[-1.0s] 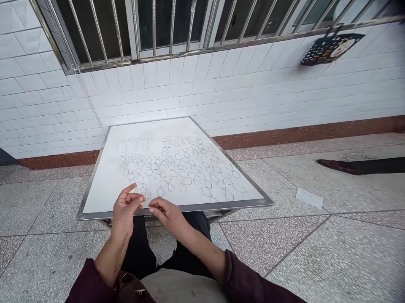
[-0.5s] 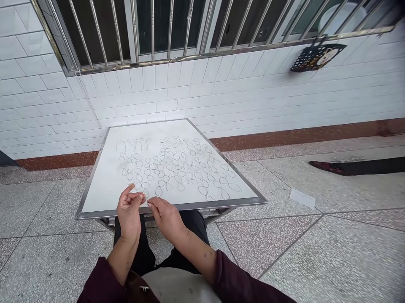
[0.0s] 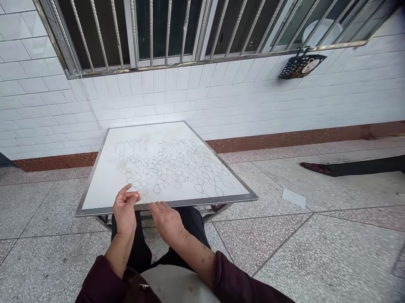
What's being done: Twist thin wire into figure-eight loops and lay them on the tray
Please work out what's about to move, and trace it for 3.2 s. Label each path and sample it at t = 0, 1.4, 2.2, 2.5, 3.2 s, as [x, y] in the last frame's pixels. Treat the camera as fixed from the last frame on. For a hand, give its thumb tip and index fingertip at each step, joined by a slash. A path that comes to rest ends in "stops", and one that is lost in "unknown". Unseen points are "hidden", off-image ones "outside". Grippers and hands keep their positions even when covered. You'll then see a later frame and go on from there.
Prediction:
thin wire loop with stem: [140, 198] [116, 173] [124, 181] [121, 186] [123, 192]
left hand: [137, 191]/[130, 185] [116, 162]/[111, 156] [125, 182]/[121, 173] [125, 187]/[120, 177] [125, 191]/[123, 183]

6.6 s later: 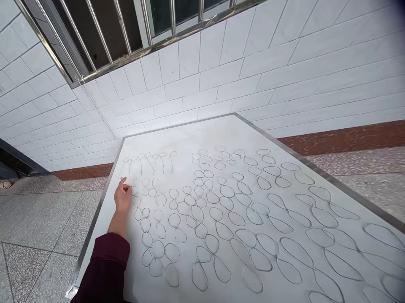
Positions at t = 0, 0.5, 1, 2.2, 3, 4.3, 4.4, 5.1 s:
thin twisted wire loop: [132, 186] [131, 185] [148, 259] outside outside outside outside hidden
left hand: [130, 187]/[126, 178] [128, 186]/[124, 177] [141, 253]/[132, 219] outside outside outside outside unknown

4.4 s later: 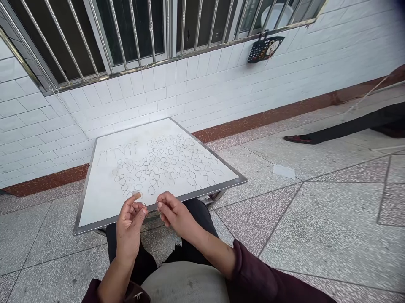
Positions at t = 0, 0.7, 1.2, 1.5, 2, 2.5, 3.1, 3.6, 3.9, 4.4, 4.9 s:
thin twisted wire loop: [152, 210] [151, 211] [146, 212] [147, 213] [146, 213] [145, 212] [143, 212] [157, 217] stops
left hand: [145, 207]/[139, 194] [140, 201]/[132, 191] [141, 203]/[135, 195] [140, 203]/[134, 194] [144, 204]/[138, 194] [140, 203]/[135, 195] [141, 204]/[134, 194] [158, 217]/[145, 196] [158, 219]/[147, 199] [154, 218]/[147, 202] [156, 217]/[153, 204]
right hand: [156, 203]/[157, 206] [161, 208]/[160, 206] [159, 214]/[153, 215] [162, 217]/[155, 217] [155, 221]/[153, 225] [158, 222]/[157, 226] [162, 226]/[153, 221] [158, 213]/[157, 217] [160, 212]/[161, 216] [157, 212]/[159, 218] [156, 212]/[160, 216]

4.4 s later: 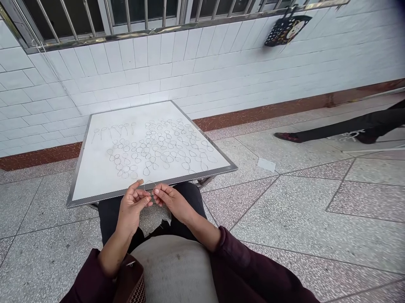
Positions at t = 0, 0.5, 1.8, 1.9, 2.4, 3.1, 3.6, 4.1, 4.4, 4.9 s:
thin twisted wire loop: [152, 194] [153, 194] [157, 199] [157, 198] [159, 187] [156, 192] [158, 199] [161, 197] [163, 199] [169, 194]
left hand: [150, 195]/[143, 181] [152, 194]/[149, 182] [158, 202]/[155, 188] [158, 203]/[154, 189] [141, 195]/[136, 185] [157, 189]/[151, 177] [161, 191]/[152, 180] [163, 196]/[157, 185] [165, 200]/[158, 188] [161, 214]/[157, 198]
right hand: [154, 189]/[154, 195] [152, 189]/[155, 193] [157, 187]/[159, 191] [159, 185]/[161, 188] [163, 174]/[165, 177] [155, 186]/[156, 190] [158, 188]/[159, 192] [160, 190]/[161, 193] [162, 187]/[163, 192] [172, 180]/[173, 184]

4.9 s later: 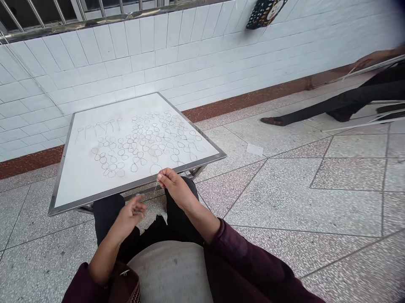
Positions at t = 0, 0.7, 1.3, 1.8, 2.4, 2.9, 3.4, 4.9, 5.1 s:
thin twisted wire loop: [155, 189] [145, 190] [145, 191] [136, 199] [136, 197] [137, 196] [136, 197] [128, 187] [129, 188]
left hand: [149, 211]/[145, 195] [144, 194]/[137, 181] [143, 191]/[139, 182] [138, 187]/[131, 178] [137, 188]/[131, 178] [138, 189]/[132, 179] [137, 189]/[130, 179] [129, 188]/[121, 177] [130, 190]/[123, 178]
right hand: [157, 175]/[159, 179] [147, 185]/[145, 189] [146, 186]/[147, 190] [136, 202]/[140, 200] [137, 200]/[138, 205] [138, 201]/[139, 206] [136, 203]/[138, 206] [135, 198]/[131, 198] [136, 198]/[132, 199]

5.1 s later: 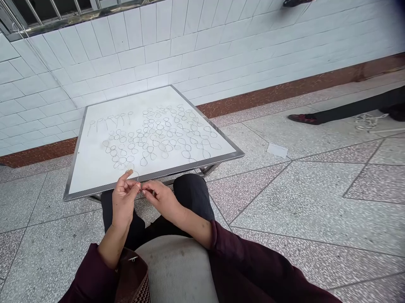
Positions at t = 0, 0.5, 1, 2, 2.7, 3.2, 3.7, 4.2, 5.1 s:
thin twisted wire loop: [138, 181] [137, 180] [136, 180] [130, 188] [119, 191] [126, 191] [132, 192] [131, 189] [133, 182]
left hand: [140, 182]/[132, 171] [139, 182]/[130, 171] [138, 181]/[129, 171] [128, 181]/[120, 168] [113, 181]/[107, 165] [123, 183]/[117, 169] [131, 186]/[125, 172] [128, 184]/[122, 172] [129, 176]/[129, 171]
right hand: [144, 192]/[141, 192] [145, 190]/[142, 191] [145, 190]/[141, 192] [144, 198]/[138, 201] [132, 198]/[127, 200] [135, 199]/[134, 205] [140, 197]/[136, 203] [138, 196]/[136, 200] [137, 186]/[135, 187]

